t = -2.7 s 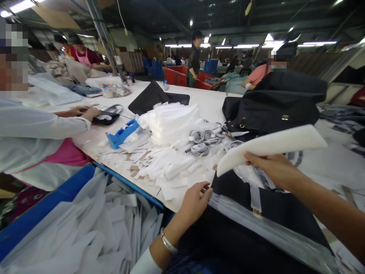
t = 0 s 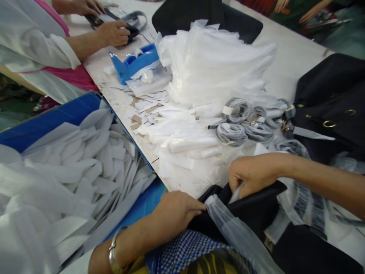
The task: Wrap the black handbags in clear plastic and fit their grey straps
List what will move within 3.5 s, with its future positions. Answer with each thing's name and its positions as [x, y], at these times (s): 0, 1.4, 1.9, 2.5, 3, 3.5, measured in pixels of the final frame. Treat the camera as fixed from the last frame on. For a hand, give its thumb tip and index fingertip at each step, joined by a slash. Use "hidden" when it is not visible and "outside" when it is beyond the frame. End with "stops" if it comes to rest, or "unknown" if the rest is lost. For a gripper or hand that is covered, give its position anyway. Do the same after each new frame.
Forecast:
black handbag with plastic-wrapped handles: [268, 240] [273, 242] [272, 242] [268, 242] [259, 247] [251, 241]
white foam strip: [236, 194] [218, 203] [227, 208] [230, 211] [218, 193] [236, 177]
left hand: [199, 212]/[207, 215] [193, 216]/[194, 212] [194, 207]/[195, 215] [204, 199]/[202, 187] [203, 202]/[209, 194] [245, 205]/[242, 178]
right hand: [244, 200]/[239, 202] [236, 191]/[227, 189] [256, 207]/[252, 203] [255, 205]/[253, 207] [229, 197]/[221, 166] outside

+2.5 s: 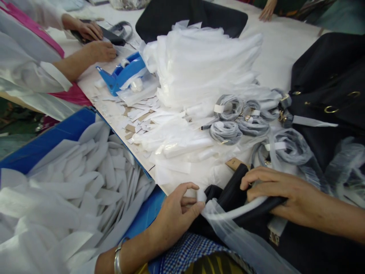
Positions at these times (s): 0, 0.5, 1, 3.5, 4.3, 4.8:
black handbag with plastic-wrapped handles: [277, 240] [285, 254] outside hidden [289, 267] hidden
white foam strip: [229, 214] [217, 195] [234, 177] [215, 201] [217, 193] outside
left hand: [202, 203]/[200, 190] [202, 207]/[208, 197] [244, 206]/[240, 178] [330, 89]/[342, 79] outside unknown
right hand: [254, 206]/[252, 208] [228, 199]/[218, 167] outside unknown

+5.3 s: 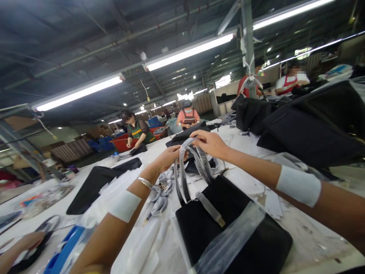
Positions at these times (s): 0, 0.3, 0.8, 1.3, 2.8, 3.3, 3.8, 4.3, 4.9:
black handbag with plastic-wrapped handles: [231, 228] [231, 228] [232, 230] [233, 230] [228, 230] [220, 215] [206, 202] [226, 218] [226, 227]
white foam strip: [181, 244] [181, 242] [183, 247] [183, 247] [181, 249] [179, 238] [175, 225] [181, 237] [180, 247]
left hand: [189, 147]/[188, 151] [182, 137]/[192, 147] [186, 150]/[188, 141] [187, 155]/[188, 144] [171, 144]/[180, 149] [173, 155]/[177, 157] [176, 156]/[175, 161] [182, 163]/[181, 162] [183, 166]/[183, 169]
right hand: [194, 143]/[189, 139] [189, 142]/[185, 143] [188, 160]/[186, 162] [189, 152]/[187, 154] [183, 148]/[184, 152] unknown

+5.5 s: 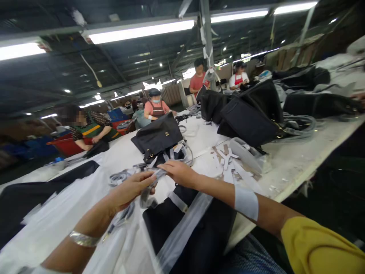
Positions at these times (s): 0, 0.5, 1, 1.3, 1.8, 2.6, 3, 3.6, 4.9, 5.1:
black handbag with plastic-wrapped handles: [188, 228] [190, 210] [187, 212] [185, 213] [196, 234] [204, 222] [204, 224] [202, 228] [198, 213] [199, 216]
coiled grey strap: hidden [131, 187] [129, 185] [159, 158] [175, 185] [176, 187] [177, 183] [173, 185] [169, 183] [169, 183]
left hand: [160, 174]/[160, 179] [192, 208]/[198, 200] unknown
right hand: [166, 173]/[157, 167] [141, 186]/[137, 189] [139, 186]/[135, 183] [170, 165]/[163, 160] [190, 190]/[180, 185] [178, 186]/[172, 183] [176, 187]/[172, 182] [176, 189]/[171, 185] [228, 156]/[225, 157] [222, 154]/[220, 154]

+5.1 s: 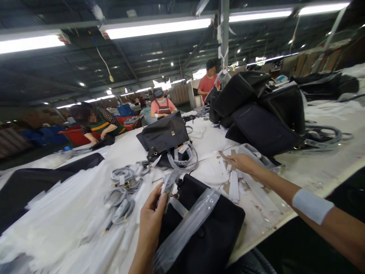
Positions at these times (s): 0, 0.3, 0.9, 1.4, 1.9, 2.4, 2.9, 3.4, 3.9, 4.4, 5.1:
black handbag with plastic-wrapped handles: [200, 228] [199, 233] [197, 236] [195, 239] [196, 242] [197, 233] [199, 227] [201, 228] [198, 236] [198, 227] [199, 221]
coiled grey strap: [169, 187] [163, 188] [166, 191] [171, 194] [170, 196] [170, 196] [169, 198] [169, 199] [167, 201] stops
brown and white paper strip: [225, 158] [218, 160] [172, 191] [163, 189] [159, 192] [167, 198] [166, 202] [167, 204] [166, 199] stops
left hand: [166, 193]/[162, 183] [160, 189]/[158, 181] [162, 192]/[163, 181] [168, 198]/[168, 185] [167, 201]/[152, 182] [168, 200]/[167, 191] [165, 203]/[167, 199] [164, 213]/[167, 198] [167, 208]/[164, 195] [170, 204]/[164, 197] [167, 205]/[161, 197]
right hand: [228, 160]/[226, 160] [215, 159]/[213, 163] [169, 192]/[171, 197] [172, 203]/[168, 202] [166, 202]/[161, 199] [169, 203]/[165, 193] [167, 203]/[165, 197] [165, 206]/[168, 204] [168, 205]/[165, 200] [203, 187]/[200, 184] [270, 157]/[272, 160]

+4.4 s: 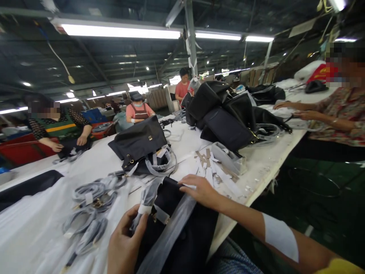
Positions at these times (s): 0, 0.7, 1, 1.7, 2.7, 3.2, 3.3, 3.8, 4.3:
black handbag with plastic-wrapped handles: [177, 228] [179, 223] [180, 221] [174, 232] [172, 242] [172, 241] [174, 239] [174, 234] [174, 233]
coiled grey strap: [144, 207] [143, 208] [143, 207] [144, 205] [142, 209] [141, 209] [139, 211] [141, 210] [136, 208]
brown and white paper strip: [145, 209] [143, 210] [143, 210] [144, 206] [143, 207] [144, 211] [142, 212] [143, 209] [137, 206]
right hand: [180, 188]/[178, 185] [235, 151]/[236, 154] [250, 158]/[251, 160] [249, 166]/[249, 169] [145, 209]/[151, 214] [146, 214]/[143, 206] [145, 216]/[143, 210] [148, 214]/[142, 213] [135, 204]/[133, 208]

